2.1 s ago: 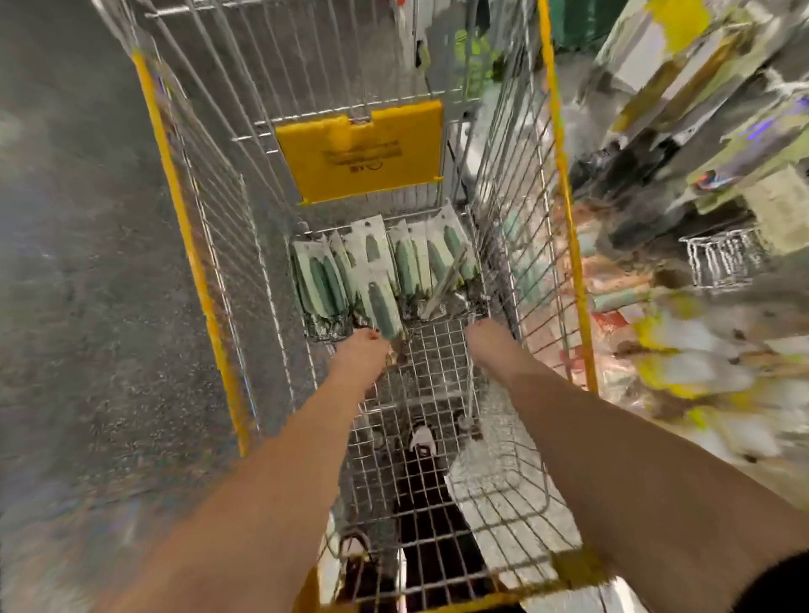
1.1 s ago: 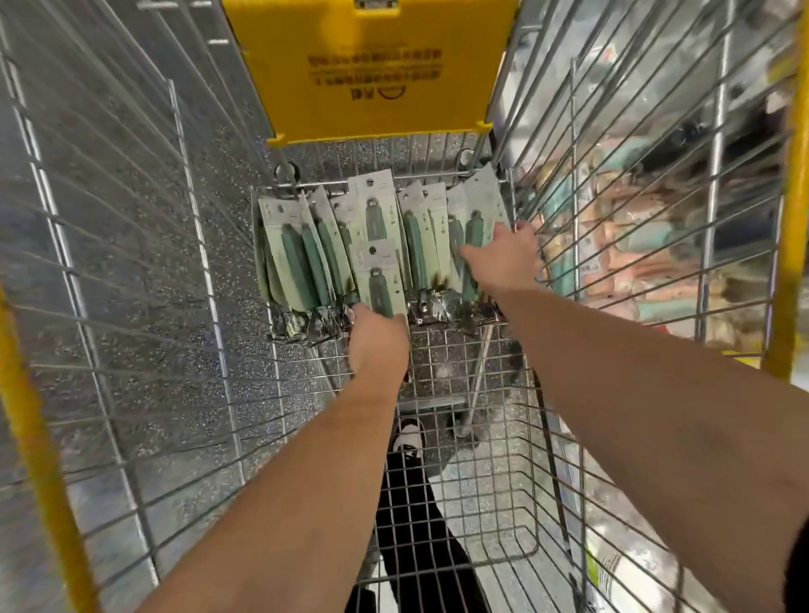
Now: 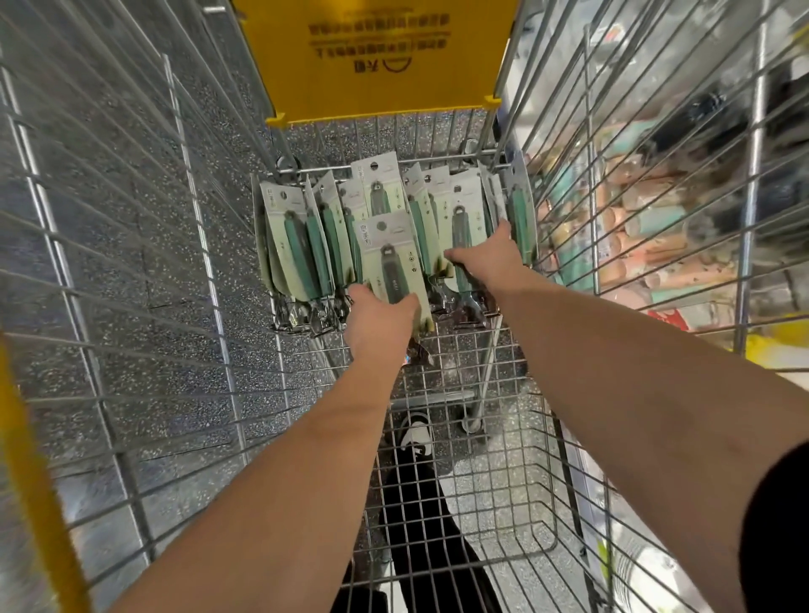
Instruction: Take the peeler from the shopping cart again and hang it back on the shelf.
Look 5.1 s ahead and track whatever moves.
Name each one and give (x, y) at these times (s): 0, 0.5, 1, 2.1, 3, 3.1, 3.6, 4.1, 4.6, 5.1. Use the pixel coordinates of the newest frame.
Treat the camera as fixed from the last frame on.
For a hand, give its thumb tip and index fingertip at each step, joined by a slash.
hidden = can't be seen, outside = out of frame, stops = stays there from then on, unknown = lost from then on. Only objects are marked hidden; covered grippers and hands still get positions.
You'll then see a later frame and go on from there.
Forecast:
green-handled peeler on card: (463, 243) (484, 246) (495, 355) hidden hidden hidden hidden hidden hidden hidden
green-handled peeler on card: (394, 281) (412, 273) (427, 333) hidden hidden hidden hidden hidden hidden hidden
left hand: (415, 303)/(372, 296) (430, 276)/(397, 281) (444, 347)/(451, 346) unknown
right hand: (449, 252)/(503, 222) (469, 241)/(521, 230) (448, 353)/(454, 322) unknown

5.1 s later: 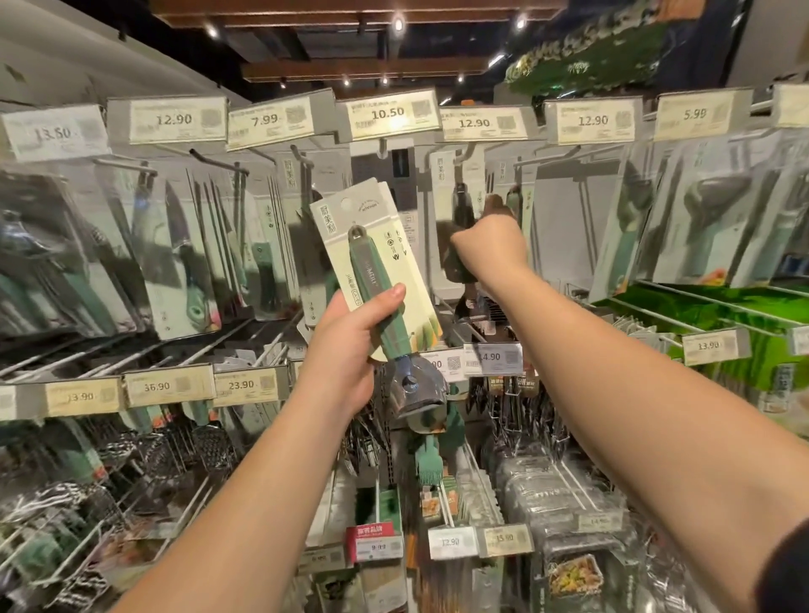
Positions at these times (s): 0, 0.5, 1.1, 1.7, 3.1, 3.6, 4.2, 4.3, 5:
green-handled peeler on card: (463, 227) (445, 216) (440, 213) (440, 224) (440, 224) (440, 224) hidden hidden hidden
green-handled peeler on card: (380, 300) (423, 242) (427, 250) (430, 353) (502, 254) (485, 233) (455, 217) (456, 218) (451, 212)
green-handled peeler on card: (387, 292) (385, 276) (381, 280) (398, 335) (401, 315) (400, 300) (392, 303) (390, 303) (377, 302)
left hand: (403, 293)/(394, 273) (410, 282)/(398, 261) (406, 289)/(395, 269) (428, 342)/(414, 314) (394, 293)/(400, 285) (395, 274)/(402, 269) (385, 276)/(394, 274) (383, 279)/(393, 275) (367, 279)/(379, 277)
right hand: (457, 228)/(476, 224) (439, 216)/(462, 202) (433, 223)/(462, 209) (410, 379)/(435, 325) (478, 273)/(512, 237) (469, 257)/(496, 223) (442, 252)/(485, 219) (444, 246)/(478, 222) (435, 243)/(457, 227)

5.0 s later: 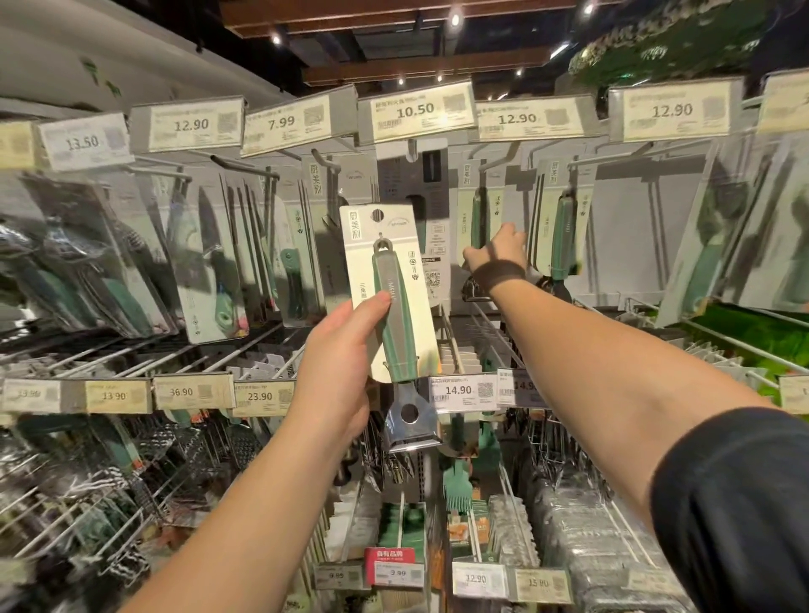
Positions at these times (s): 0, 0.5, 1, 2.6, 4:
green-handled peeler on card: (396, 321) (408, 334) (467, 346) (507, 234) (502, 233)
left hand: (386, 296)/(400, 293) (401, 309)/(415, 305) (462, 328)/(473, 321) (493, 244)/(522, 256) (483, 253)/(477, 264)
right hand: (474, 252)/(499, 234) (486, 258)/(516, 235) (484, 364)/(507, 329) (495, 264)/(512, 243) (526, 280)/(529, 259)

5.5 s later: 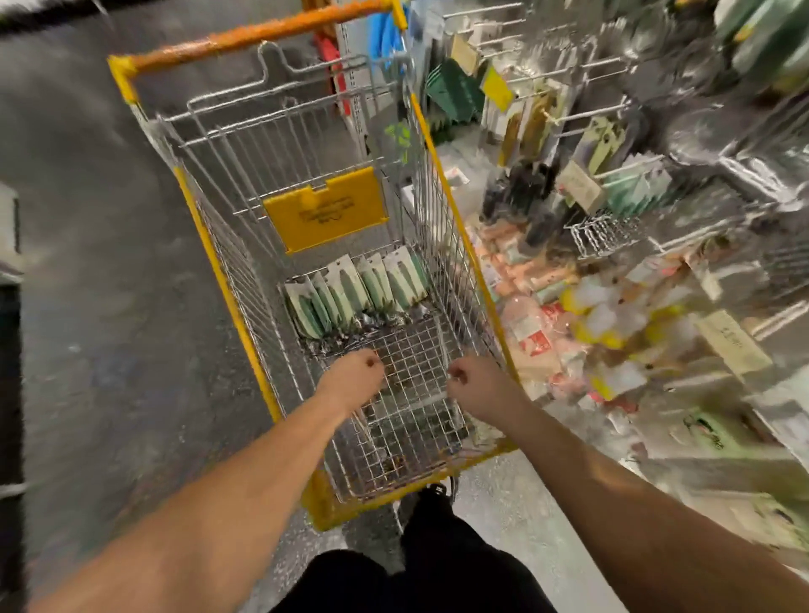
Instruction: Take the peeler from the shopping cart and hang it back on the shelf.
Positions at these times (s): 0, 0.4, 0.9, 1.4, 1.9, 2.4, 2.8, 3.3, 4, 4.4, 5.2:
green-handled peeler on card: hidden hidden hidden hidden hidden hidden hidden hidden (393, 285) (399, 291) (548, 569)
green-handled peeler on card: hidden hidden hidden hidden (376, 292) (367, 295) (367, 293) (365, 294) (380, 293) (375, 303) (448, 525)
left hand: (378, 361)/(382, 364) (355, 310)/(356, 314) (350, 294)/(346, 297) (347, 301)/(350, 305) (371, 293)/(370, 302) (373, 288)/(369, 307) (370, 295)/(371, 304) (366, 290)/(371, 301) (386, 285)/(363, 300) (378, 303)/(397, 307) (462, 543)/(507, 535)
right hand: (449, 382)/(447, 372) (409, 322)/(418, 317) (364, 286)/(389, 276) (365, 295)/(389, 288) (385, 299)/(390, 292) (373, 292)/(385, 292) (375, 288)/(392, 287) (370, 288)/(388, 289) (387, 287)/(399, 289) (383, 288)/(397, 288) (539, 570)/(547, 571)

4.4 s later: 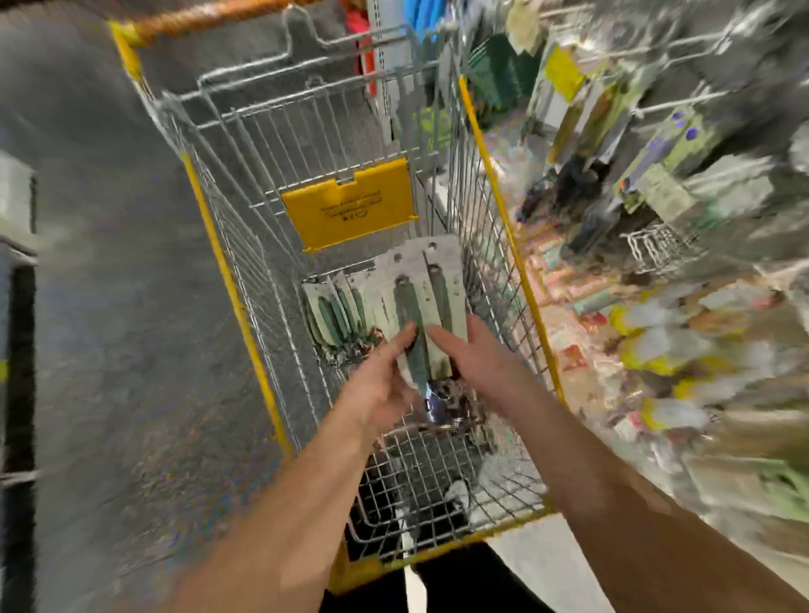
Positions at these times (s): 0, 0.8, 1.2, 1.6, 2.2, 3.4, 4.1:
green-handled peeler on card: (442, 319) outside hidden hidden hidden hidden hidden
green-handled peeler on card: (412, 331) outside hidden hidden hidden hidden hidden
left hand: (416, 333)/(437, 336) outside unknown
right hand: (424, 318)/(438, 313) outside unknown

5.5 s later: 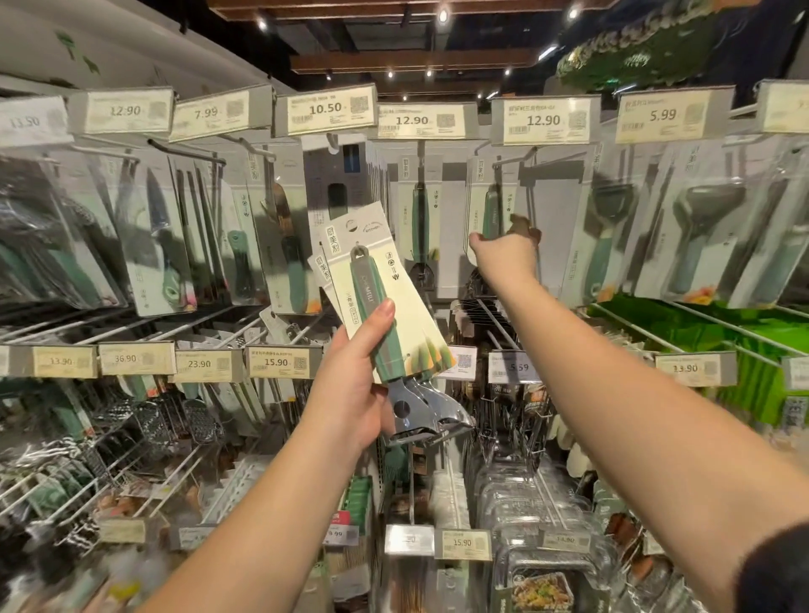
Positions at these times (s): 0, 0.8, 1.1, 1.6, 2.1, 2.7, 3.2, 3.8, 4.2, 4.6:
green-handled peeler on card: (377, 316) (344, 401) (344, 408) (361, 366) (432, 266) (427, 234) (422, 225) (419, 218) (413, 224) (413, 224)
bunch of carded green peelers: (364, 321) (326, 401) (326, 429) (311, 394) (290, 340) (289, 334) (281, 334) (266, 338) (282, 350) (338, 379)
left hand: (398, 309)/(393, 305) (346, 380)/(366, 381) (334, 400)/(357, 399) (329, 374)/(313, 367) (296, 316)/(293, 307) (296, 311)/(297, 302) (288, 312)/(288, 304) (273, 315)/(274, 306) (290, 331)/(290, 319) (350, 369)/(349, 354)
right hand: (475, 233)/(504, 230) (354, 437)/(357, 386) (358, 425)/(365, 394) (379, 400)/(374, 373) (424, 309)/(467, 263) (416, 252)/(457, 237) (415, 243)/(448, 236) (414, 239)/(441, 227) (415, 243)/(443, 234) (337, 418)/(367, 358)

